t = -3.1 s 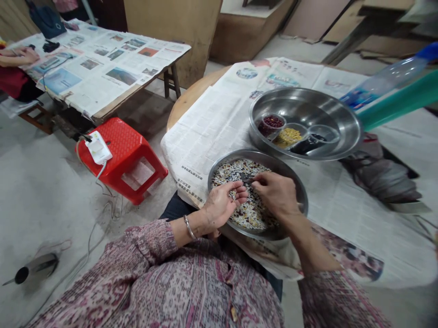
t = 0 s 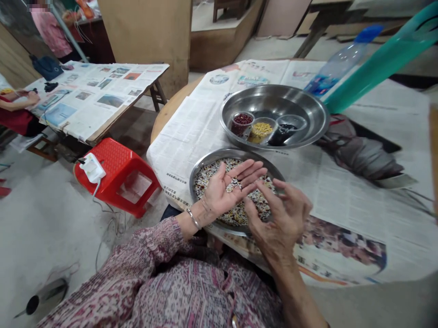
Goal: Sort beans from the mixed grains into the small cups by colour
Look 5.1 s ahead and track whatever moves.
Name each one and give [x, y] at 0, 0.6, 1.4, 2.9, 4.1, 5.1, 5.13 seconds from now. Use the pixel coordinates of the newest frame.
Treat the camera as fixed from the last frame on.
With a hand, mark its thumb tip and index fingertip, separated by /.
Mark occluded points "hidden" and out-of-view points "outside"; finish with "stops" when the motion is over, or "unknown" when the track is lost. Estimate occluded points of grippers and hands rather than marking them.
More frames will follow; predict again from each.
small handful of black and white grains: [233, 185] [230, 187] [225, 185] [225, 189] stops
left hand: [224, 162]/[252, 161] [218, 160]/[251, 159] [213, 161]/[245, 157] stops
right hand: [249, 198]/[255, 184] [231, 200]/[230, 198] [226, 193]/[227, 193] [234, 197]/[232, 192] [237, 194]/[237, 189] [233, 197]/[236, 201] [234, 196]/[236, 200]

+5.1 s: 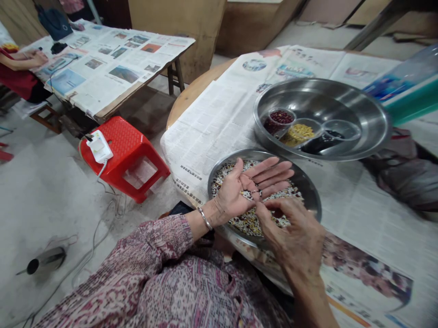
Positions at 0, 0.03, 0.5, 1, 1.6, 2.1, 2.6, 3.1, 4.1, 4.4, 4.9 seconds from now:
small handful of black and white grains: [248, 193] [249, 193] [244, 189] [264, 198] [255, 196] [247, 190] stops
left hand: [242, 158]/[280, 158] [242, 158]/[279, 158] [244, 162]/[273, 155] [263, 163]/[308, 170] [250, 162]/[291, 158] [239, 157]/[282, 157] [239, 160]/[287, 161] [237, 159]/[282, 160] [237, 161]/[287, 163] [238, 161]/[282, 162] [245, 160]/[279, 160]
right hand: [260, 203]/[261, 208] [261, 203]/[262, 207] [268, 203]/[271, 190] unknown

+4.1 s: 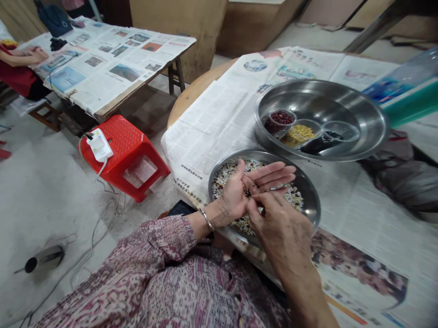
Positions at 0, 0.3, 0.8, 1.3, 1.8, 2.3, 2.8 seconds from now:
left hand: [238, 161]/[288, 163] [239, 161]/[283, 162] [246, 160]/[280, 160] [248, 160]/[285, 162] [245, 159]/[283, 160] [240, 160]/[286, 159] [241, 161]/[285, 162]
right hand: [251, 199]/[250, 198] [254, 193]/[251, 196] [273, 205]/[270, 197] [265, 197]/[260, 197] [288, 211]/[281, 204] [251, 199]/[249, 194] [251, 199]/[251, 202]

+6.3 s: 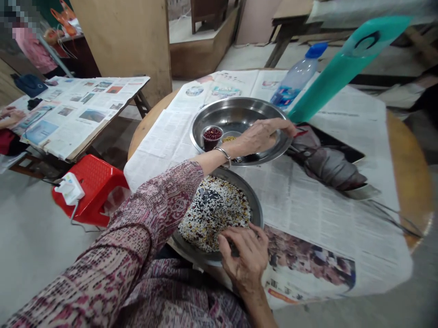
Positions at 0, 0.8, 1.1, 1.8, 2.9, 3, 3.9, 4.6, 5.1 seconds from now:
right hand: [224, 235]/[222, 238] [219, 233]/[219, 235] [211, 240]/[216, 247] [218, 220]/[214, 217] [221, 214]/[221, 212] [221, 214]/[221, 212] [222, 213]/[221, 212] [228, 213]/[226, 208] [206, 212]/[206, 205]

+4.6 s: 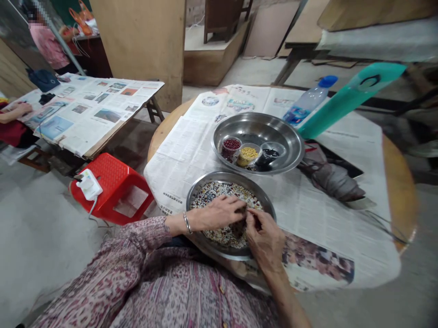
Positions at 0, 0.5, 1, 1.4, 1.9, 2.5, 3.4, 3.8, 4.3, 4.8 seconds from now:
left hand: [237, 219]/[239, 218] [214, 233]/[215, 222] [223, 224]/[227, 224] [218, 229]/[222, 230] [219, 230]/[220, 232] [219, 223]/[223, 222] [206, 226]/[211, 224] [225, 206]/[228, 197] [230, 229]/[236, 221] [216, 208]/[219, 208]
right hand: [248, 214]/[244, 210] [225, 213]/[224, 207] [243, 202]/[240, 202] [250, 154]/[248, 154] [248, 150]/[246, 152] [229, 220]/[225, 222] [229, 220]/[222, 219] [243, 213]/[236, 210] [250, 209]/[241, 205] [228, 219]/[223, 217]

